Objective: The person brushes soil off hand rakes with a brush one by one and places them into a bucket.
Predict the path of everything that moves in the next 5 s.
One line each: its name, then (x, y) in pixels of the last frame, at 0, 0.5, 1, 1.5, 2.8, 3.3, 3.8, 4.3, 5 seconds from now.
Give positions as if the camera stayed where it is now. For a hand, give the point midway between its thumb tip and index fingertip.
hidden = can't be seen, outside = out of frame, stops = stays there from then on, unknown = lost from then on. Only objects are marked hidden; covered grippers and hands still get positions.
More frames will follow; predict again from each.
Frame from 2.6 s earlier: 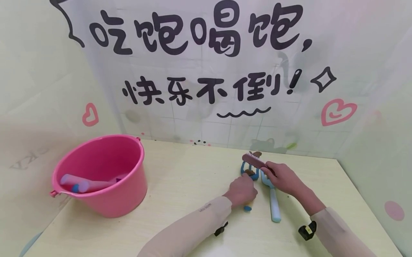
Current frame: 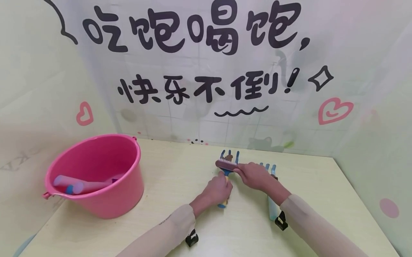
brown brush with white bristles: (232, 167) (235, 161) (236, 158) (236, 157) (245, 152) (251, 153) (255, 157) stops
blue hand rake with yellow handle: (226, 179) (225, 180) (226, 180) (226, 179) (221, 178) (213, 175) (201, 169) (190, 160) (171, 148)
left hand: (221, 181) (220, 182) (221, 181) (222, 181) (217, 182) (209, 180) (197, 174) (186, 166) (170, 154)
right hand: (231, 173) (233, 167) (234, 163) (234, 163) (244, 160) (250, 162) (253, 165) (254, 167) (253, 169)

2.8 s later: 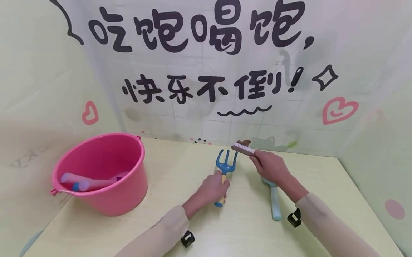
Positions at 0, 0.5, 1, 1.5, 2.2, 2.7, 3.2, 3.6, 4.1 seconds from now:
brown brush with white bristles: (248, 151) (254, 152) (258, 157) (258, 158) stops
blue hand rake with yellow handle: (223, 177) (216, 174) (204, 168) (193, 159) (174, 147) (163, 143) (145, 137) (130, 141) (101, 152)
left hand: (220, 181) (212, 179) (200, 173) (189, 165) (173, 153) (162, 150) (146, 145) (131, 150) (103, 162)
right hand: (247, 160) (253, 161) (256, 165) (257, 167) stops

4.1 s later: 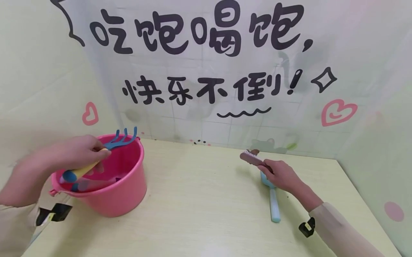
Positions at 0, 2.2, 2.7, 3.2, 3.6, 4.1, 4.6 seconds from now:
blue hand rake with yellow handle: (101, 153) hidden hidden (113, 181) stops

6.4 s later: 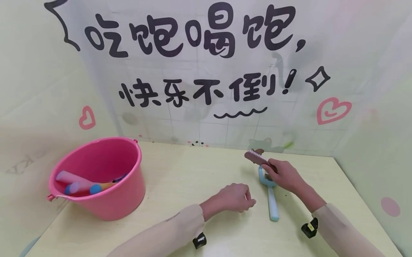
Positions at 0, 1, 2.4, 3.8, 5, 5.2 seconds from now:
brown brush with white bristles: (261, 161) (262, 159) (264, 159) (264, 159) (267, 155) (264, 157)
light blue hand rake: (270, 191) (270, 191) (266, 188) (262, 186) (246, 177) (241, 176)
left hand: (245, 202) (261, 196) (262, 193) (257, 190) (239, 183) (235, 181)

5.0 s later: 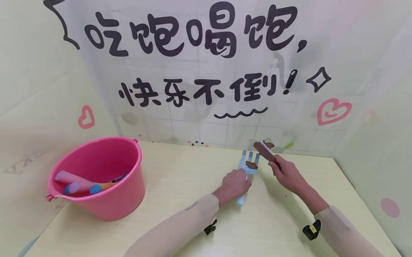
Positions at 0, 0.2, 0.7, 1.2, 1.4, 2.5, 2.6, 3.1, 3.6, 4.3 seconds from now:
brown brush with white bristles: (268, 156) (265, 158) (255, 160) (248, 160) (245, 159) (230, 159) (230, 157) (230, 152) (231, 151) (240, 148)
light blue hand rake: (246, 177) (241, 176) (234, 175) (228, 173) (224, 174) (219, 174) stops
left hand: (239, 183) (235, 182) (229, 178) (224, 177) (221, 176) (216, 175) stops
right hand: (264, 165) (261, 167) (253, 170) (247, 170) (244, 169) (231, 167) (231, 165) (232, 160) (234, 157) (239, 156)

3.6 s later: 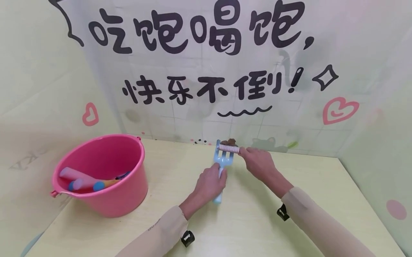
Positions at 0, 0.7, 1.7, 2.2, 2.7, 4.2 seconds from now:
brown brush with white bristles: (234, 150) (243, 147) (260, 153) (264, 156) (264, 158) (266, 162)
light blue hand rake: (221, 171) (221, 173) (204, 170) (195, 168) (183, 164) (127, 158)
left hand: (218, 173) (218, 176) (202, 174) (192, 171) (181, 166) (132, 159)
right hand: (237, 156) (242, 155) (257, 162) (261, 165) (261, 168) (264, 171)

